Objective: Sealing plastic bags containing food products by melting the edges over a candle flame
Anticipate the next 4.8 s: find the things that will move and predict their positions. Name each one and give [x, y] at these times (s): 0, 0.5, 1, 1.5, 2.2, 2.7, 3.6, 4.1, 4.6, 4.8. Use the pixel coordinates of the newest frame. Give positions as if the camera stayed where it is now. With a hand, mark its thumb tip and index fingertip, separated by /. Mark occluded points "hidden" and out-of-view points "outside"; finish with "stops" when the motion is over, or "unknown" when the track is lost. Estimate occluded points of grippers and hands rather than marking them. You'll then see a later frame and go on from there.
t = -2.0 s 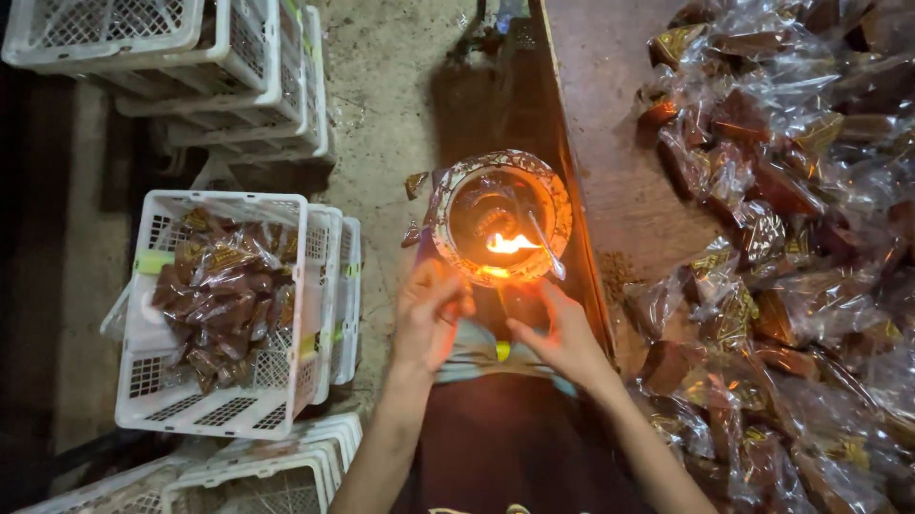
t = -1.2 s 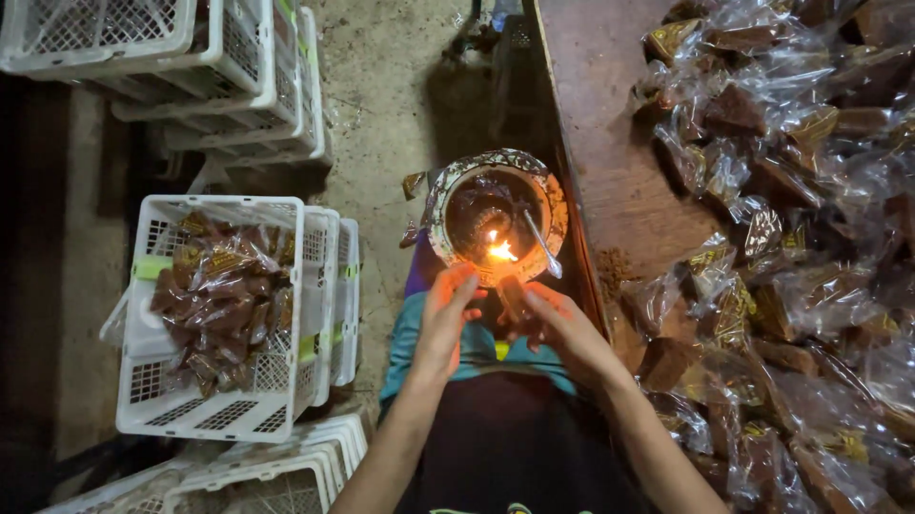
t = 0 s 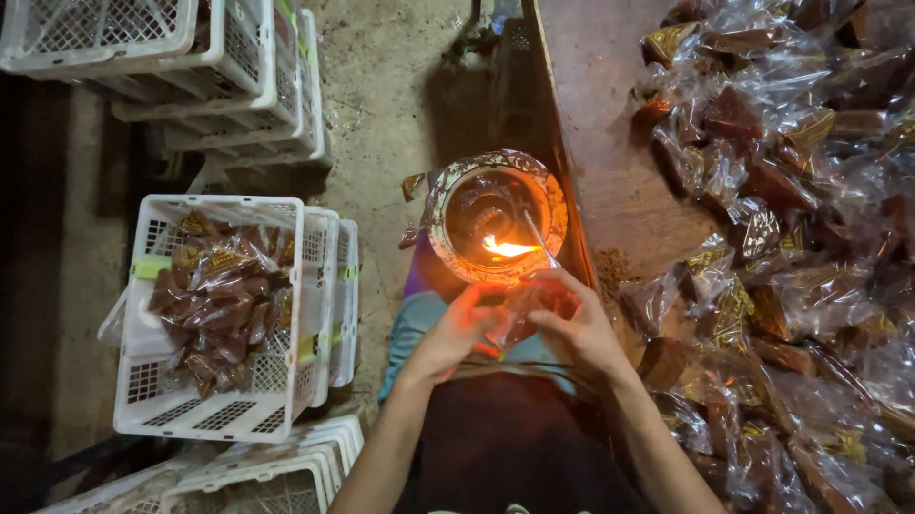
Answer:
brown triangular food packet in clear plastic: [652, 304] [650, 285] [649, 267] [535, 282] [505, 303] [515, 305] [508, 309] [514, 297] [500, 313] [503, 313]
left hand: [500, 308]/[506, 289] [322, 330]/[323, 250] [455, 295]/[475, 268] [512, 295]/[505, 288] [494, 291]/[470, 299] [482, 319]/[488, 308] [494, 307]/[469, 322] [435, 276]/[418, 298] [490, 286]/[490, 282] [485, 290]/[481, 302]
right hand: [517, 323]/[521, 281] [623, 289]/[642, 261] [644, 296]/[669, 241] [543, 314]/[554, 266] [512, 321]/[519, 289] [517, 324]/[527, 303] [507, 327]/[520, 286] [529, 290]/[513, 297] [516, 320]/[502, 302] [522, 317]/[511, 287]

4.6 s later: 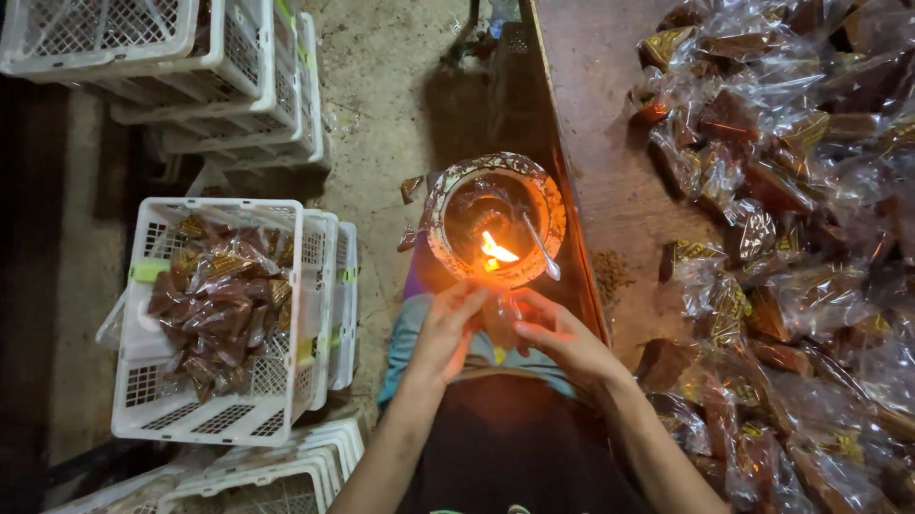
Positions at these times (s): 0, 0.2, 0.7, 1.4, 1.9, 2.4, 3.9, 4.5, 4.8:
brown triangular food packet in clear plastic: [692, 264] [692, 264] [692, 264] [661, 258] [640, 272] [534, 323] [509, 298] [529, 296] [530, 302]
left hand: [488, 288]/[489, 284] [484, 293]/[480, 304] [515, 336]/[510, 327] [420, 297]/[445, 272] [473, 294]/[481, 280] [547, 352]/[532, 326] [493, 308]/[475, 299] [494, 305]/[490, 313] [508, 311]/[492, 339]
right hand: [514, 323]/[500, 304] [520, 319]/[510, 289] [517, 334]/[516, 310] [657, 267]/[663, 253] [633, 276]/[628, 278] [559, 327]/[537, 293] [522, 322]/[526, 296] [535, 305]/[542, 304] [553, 295]/[556, 297]

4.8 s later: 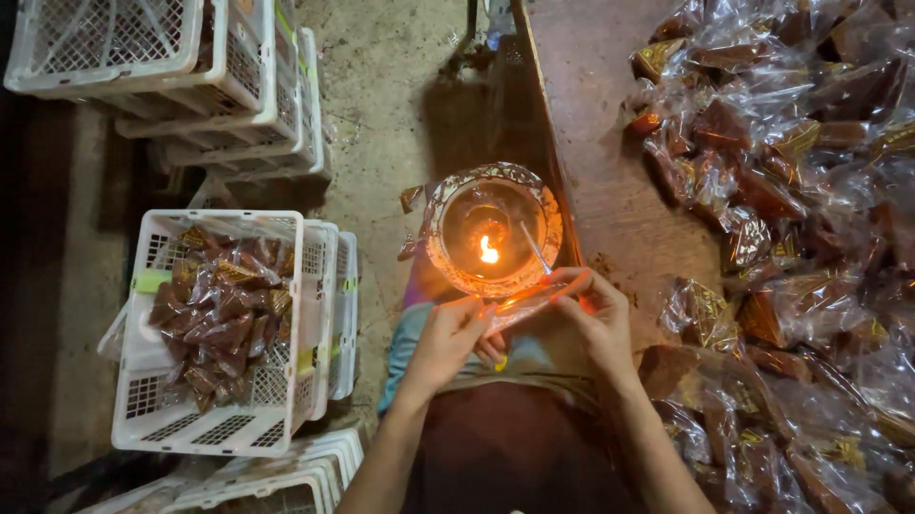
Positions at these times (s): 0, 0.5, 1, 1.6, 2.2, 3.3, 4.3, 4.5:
brown triangular food packet in clear plastic: [526, 306] [510, 315] [509, 312] [498, 318] [521, 328] hidden hidden hidden
brown triangular food packet in clear plastic: [702, 314] [702, 314] [702, 314] [702, 314] [702, 314] [691, 283] [519, 299] [522, 298]
left hand: [505, 315]/[490, 342] [501, 316]/[469, 330] [426, 277]/[411, 295] [491, 291]/[483, 283] [522, 341]/[505, 307] [407, 291]/[427, 271] [480, 291]/[440, 309] [499, 322]/[488, 311]
right hand: [550, 298]/[553, 301] [513, 332]/[516, 296] [503, 324]/[507, 321] [505, 340]/[503, 312] [518, 335]/[520, 299] [693, 319]/[701, 266] [534, 308]/[541, 304] [543, 298]/[548, 303]

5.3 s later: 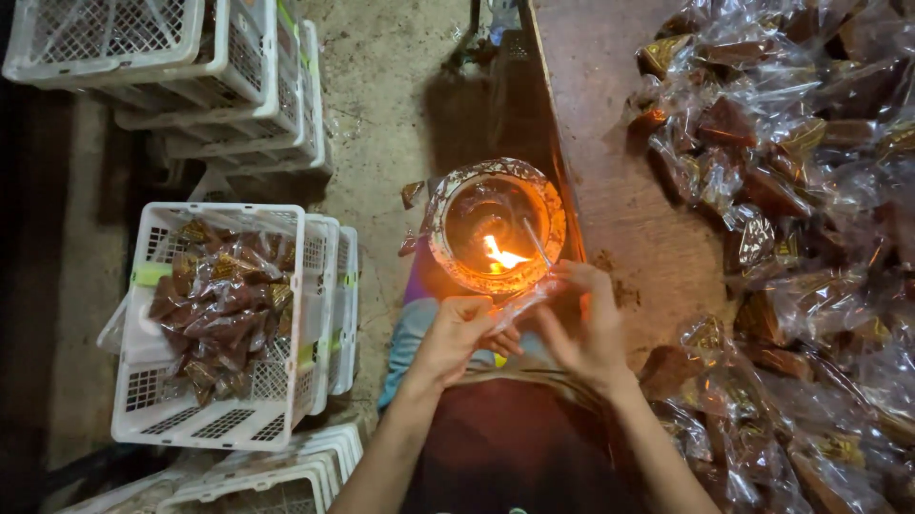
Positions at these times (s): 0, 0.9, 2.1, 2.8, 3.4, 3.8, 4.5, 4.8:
brown triangular food packet in clear plastic: [526, 304] [514, 307] [310, 289] hidden hidden hidden hidden hidden
brown triangular food packet in clear plastic: [778, 311] [778, 311] hidden [658, 279] [570, 307] [519, 291] [510, 313] [523, 302]
left hand: [511, 310]/[482, 332] [466, 284]/[455, 301] [337, 318]/[370, 257] [431, 293]/[441, 282] [543, 355]/[526, 268] [517, 305]/[510, 303] [493, 324]/[490, 321] [482, 305]/[474, 315]
right hand: [533, 303]/[551, 281] [536, 296]/[513, 298] [665, 266]/[694, 248] [678, 276]/[681, 255] [598, 303]/[594, 299] [508, 349]/[538, 261] [503, 332]/[511, 315] [524, 310]/[541, 310]

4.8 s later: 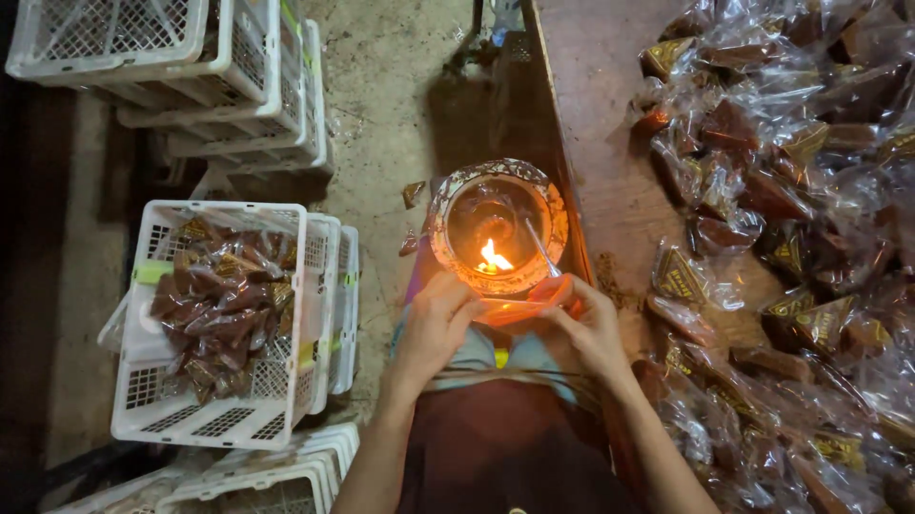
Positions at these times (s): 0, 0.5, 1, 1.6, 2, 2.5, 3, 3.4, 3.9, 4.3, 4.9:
brown triangular food packet in clear plastic: [526, 303] [509, 315] [514, 303] [496, 319] [508, 338] [287, 300] hidden hidden hidden hidden hidden
brown triangular food packet in clear plastic: [679, 276] [679, 276] [679, 276] [679, 276] [679, 276] [661, 271] [644, 266] [526, 296] [512, 315] [520, 304] [529, 301]
left hand: [485, 306]/[477, 316] [500, 316]/[470, 332] [438, 275]/[420, 291] [487, 292]/[491, 295] [518, 328]/[505, 298] [311, 332]/[346, 243] [453, 299]/[468, 269] [509, 308]/[496, 286] [506, 346]/[498, 330] [491, 320]/[485, 310] [489, 307]/[479, 327]
right hand: [527, 311]/[544, 312] [511, 333]/[521, 293] [527, 300]/[515, 304] [517, 329]/[505, 308] [520, 333]/[520, 309] [621, 274]/[660, 244] [646, 277]/[680, 227] [546, 310]/[551, 271] [516, 330]/[522, 314] [535, 311]/[545, 311] [549, 294]/[563, 295]

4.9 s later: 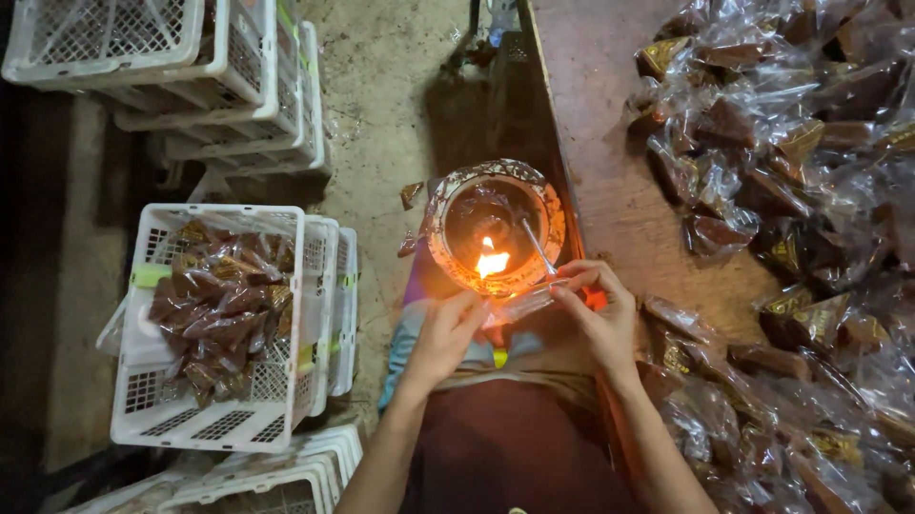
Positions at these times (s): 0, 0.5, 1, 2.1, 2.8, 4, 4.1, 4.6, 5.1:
brown triangular food packet in clear plastic: [529, 300] [516, 306] [517, 303] [518, 321] hidden hidden hidden hidden hidden
brown triangular food packet in clear plastic: [676, 318] [676, 318] [676, 318] [676, 318] [673, 311] [525, 322] [519, 339] [520, 308] [524, 306]
left hand: [488, 306]/[478, 325] [487, 298]/[463, 308] [459, 281]/[448, 295] [519, 326]/[519, 327] [296, 306]/[319, 261] [490, 321]/[474, 286] [520, 358]/[520, 307] [486, 292]/[456, 301] [497, 318]/[500, 317]
right hand: [549, 293]/[562, 294] [508, 324]/[520, 290] [535, 291]/[518, 303] [521, 340]/[525, 311] [676, 326]/[687, 309] [546, 308]/[533, 301] [536, 315]/[517, 313] [505, 343]/[524, 308] [527, 326]/[541, 309]

